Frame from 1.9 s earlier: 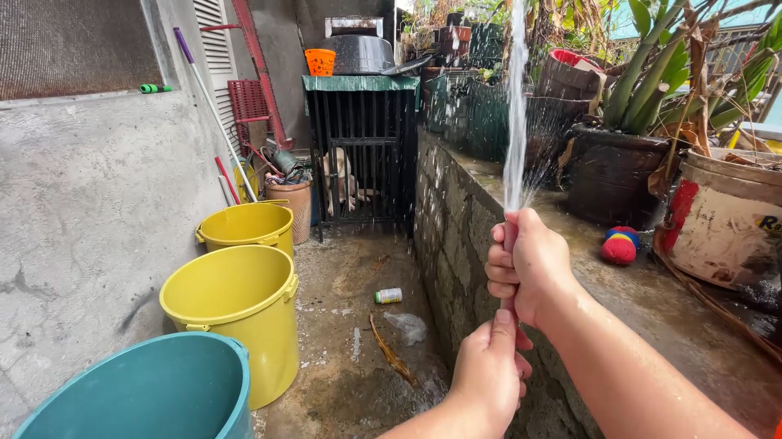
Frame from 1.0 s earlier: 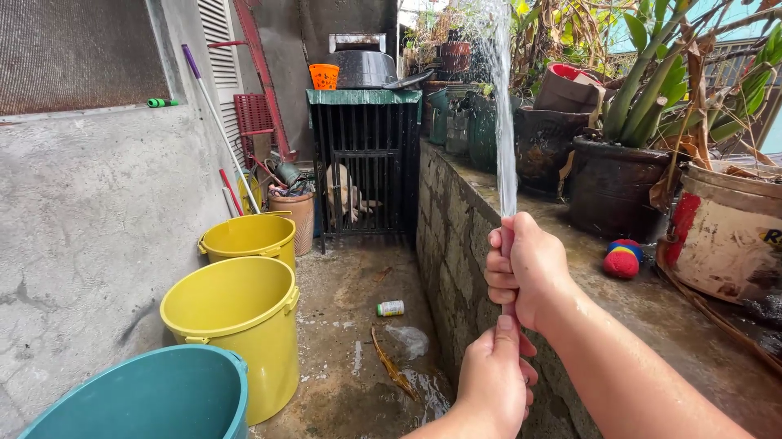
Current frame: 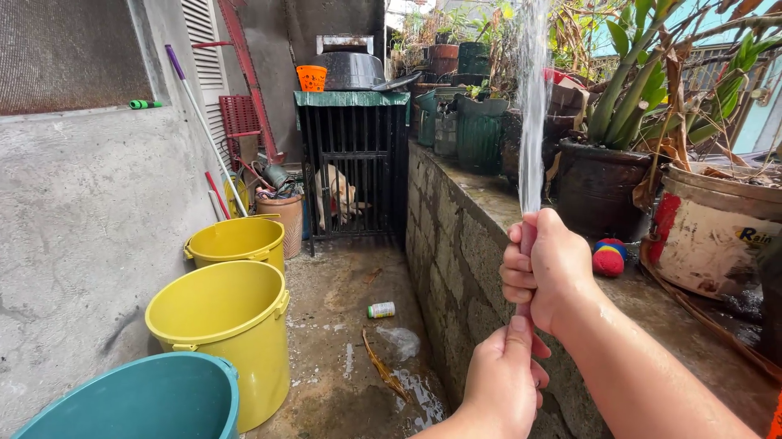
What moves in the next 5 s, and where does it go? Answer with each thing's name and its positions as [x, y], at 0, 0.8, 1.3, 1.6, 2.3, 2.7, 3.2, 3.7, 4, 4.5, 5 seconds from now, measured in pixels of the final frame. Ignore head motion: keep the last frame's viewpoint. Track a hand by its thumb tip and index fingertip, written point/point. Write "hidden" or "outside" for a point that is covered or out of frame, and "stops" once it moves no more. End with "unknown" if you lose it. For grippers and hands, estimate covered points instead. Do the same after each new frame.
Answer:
pink garden hose: [525, 268] [487, 296] [494, 297] [495, 293] [493, 284] [489, 279] [493, 287] [504, 291] [508, 296] [508, 303] [513, 306]
left hand: [517, 311]/[542, 356] [491, 340]/[521, 382] [488, 338]/[516, 383] [489, 333]/[519, 378] [486, 327]/[514, 370] [482, 323]/[508, 363] [489, 329]/[516, 372] [500, 335]/[525, 379] [501, 340]/[526, 385] [501, 347]/[526, 392] [507, 350]/[533, 399]
right hand: [528, 223]/[521, 239] [477, 255]/[474, 273] [493, 257]/[487, 273] [494, 253]/[488, 269] [493, 242]/[486, 258] [490, 238]/[483, 253] [493, 242]/[485, 261] [505, 250]/[497, 267] [508, 254]/[500, 272] [510, 261]/[501, 277] [515, 264]/[506, 281]

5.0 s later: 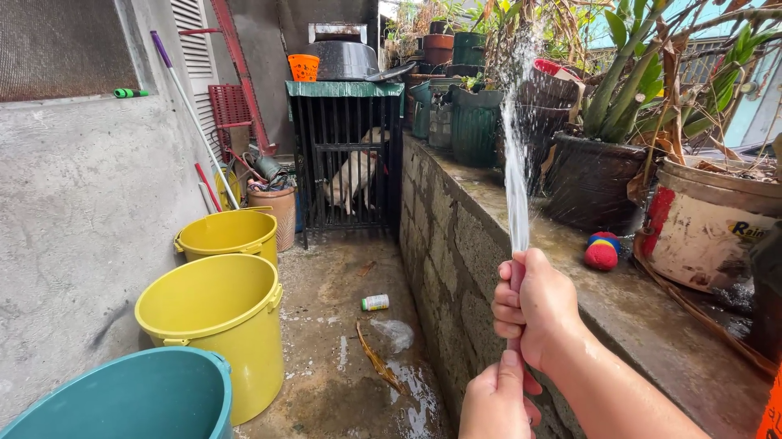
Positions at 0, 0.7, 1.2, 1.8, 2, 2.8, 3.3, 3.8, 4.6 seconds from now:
left hand: [509, 346]/[535, 394] [503, 342]/[528, 389] [498, 344]/[525, 393] stops
right hand: [518, 259]/[509, 276] [519, 258]/[512, 274] [500, 259]/[495, 278] stops

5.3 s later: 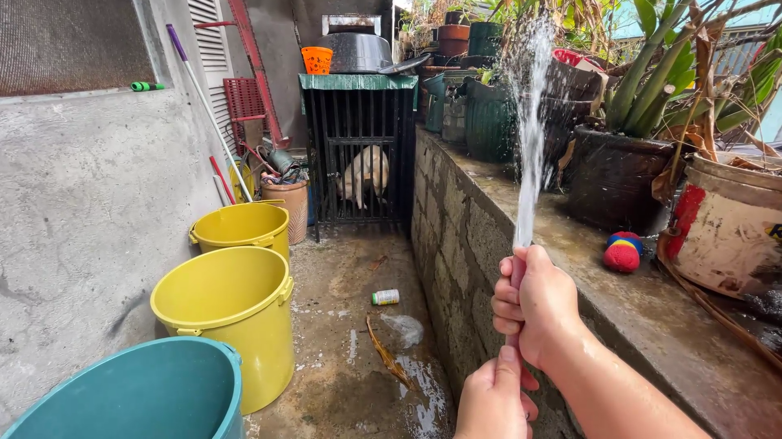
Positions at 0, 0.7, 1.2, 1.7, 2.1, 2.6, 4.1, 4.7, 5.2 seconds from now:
pink garden hose: [516, 298] [494, 280] [458, 253] [455, 250] [452, 222] [467, 190] [413, 177] [409, 186] [412, 186]
left hand: [506, 341]/[532, 390] [487, 321]/[508, 361] [454, 285]/[464, 316] [451, 284]/[458, 310] [447, 255]/[455, 278] [460, 219]/[468, 238] [412, 207]/[420, 228] [410, 216]/[418, 237] [413, 216]/[421, 237]
right hand: [519, 253]/[511, 272] [496, 241]/[488, 255] [462, 224]/[452, 233] [458, 220]/[447, 229] [454, 194]/[446, 202] [472, 165]/[465, 172] [412, 152]/[406, 159] [407, 161]/[400, 168] [411, 161]/[404, 168]

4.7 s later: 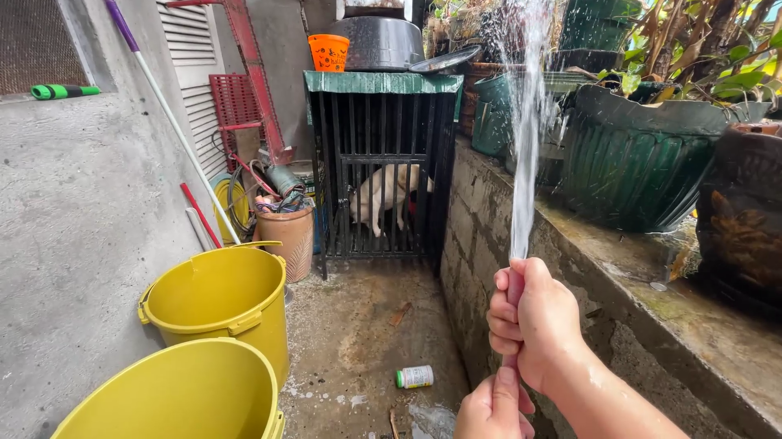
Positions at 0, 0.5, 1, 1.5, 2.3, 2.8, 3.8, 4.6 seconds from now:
pink garden hose: [513, 311] [520, 312] [525, 314] [525, 313] [529, 311] [574, 310] [594, 318] [531, 345]
left hand: [506, 361]/[527, 415] [512, 361]/[534, 415] [516, 363]/[537, 414] [516, 360]/[538, 414] [517, 362]/[539, 410] [556, 364]/[579, 415] [570, 375]/[597, 431] [506, 402]/outside
right hand: [516, 268]/[505, 287] [525, 270]/[514, 288] [531, 272]/[520, 289] [531, 272]/[520, 289] [534, 267]/[522, 286] [583, 264]/[574, 286] [608, 264]/[598, 291] [544, 296]/[529, 323]

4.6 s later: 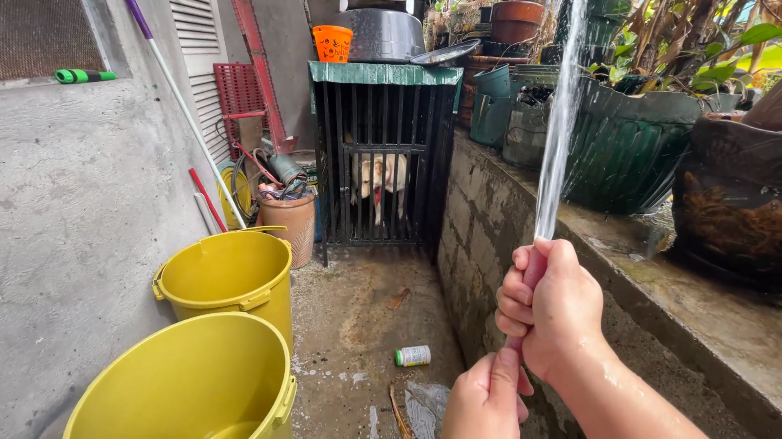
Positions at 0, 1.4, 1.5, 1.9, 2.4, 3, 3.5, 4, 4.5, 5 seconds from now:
pink garden hose: [527, 293] [512, 307] [513, 306] [517, 304] [525, 303] [531, 303] [535, 304] [542, 305] [548, 306] [552, 303]
left hand: [505, 344]/[522, 395] [498, 358]/[517, 406] [499, 358]/[517, 406] [502, 355]/[520, 403] [511, 353]/[529, 400] [513, 353]/[531, 399] [518, 354]/[535, 400] [524, 356]/[540, 401] [532, 354]/[552, 400] [535, 351]/[554, 397]
right hand: [539, 249]/[526, 270] [518, 267]/[507, 284] [520, 266]/[509, 284] [525, 265]/[515, 282] [534, 260]/[523, 279] [540, 261]/[530, 279] [544, 264]/[535, 281] [551, 264]/[544, 282] [560, 264]/[552, 281] [564, 262]/[557, 280]

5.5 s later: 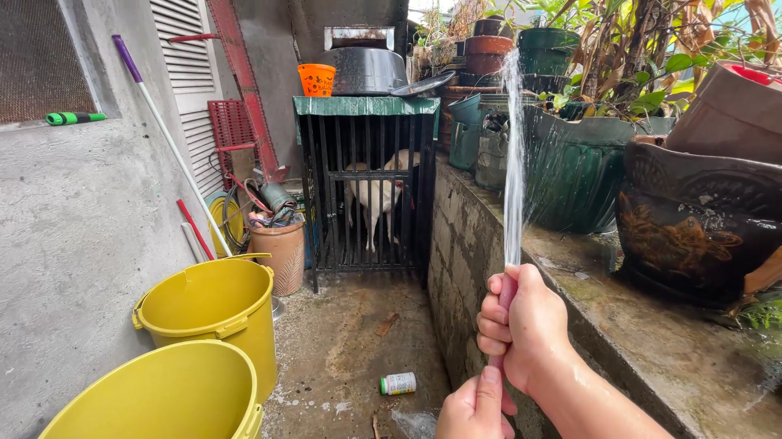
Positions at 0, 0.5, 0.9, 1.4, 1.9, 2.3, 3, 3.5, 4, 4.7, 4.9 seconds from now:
pink garden hose: [502, 315] [520, 316] [527, 315] [514, 303] [516, 297] [515, 289] [521, 291] [519, 293] [522, 296] stops
left hand: [491, 364]/[510, 412] [507, 367]/[526, 416] [513, 365]/[533, 413] [503, 350]/[526, 400] [504, 346]/[526, 392] [505, 341]/[528, 387] [510, 344]/[531, 390] [507, 343]/[529, 392] [509, 346]/[531, 396] stops
right hand: [509, 274]/[501, 292] [528, 274]/[521, 293] [534, 272]/[526, 292] [517, 260]/[511, 281] [522, 253]/[514, 274] [521, 249]/[510, 267] [526, 253]/[515, 266] [523, 254]/[514, 269] [526, 255]/[518, 272] [523, 260]/[514, 276] [521, 262]/[512, 276]

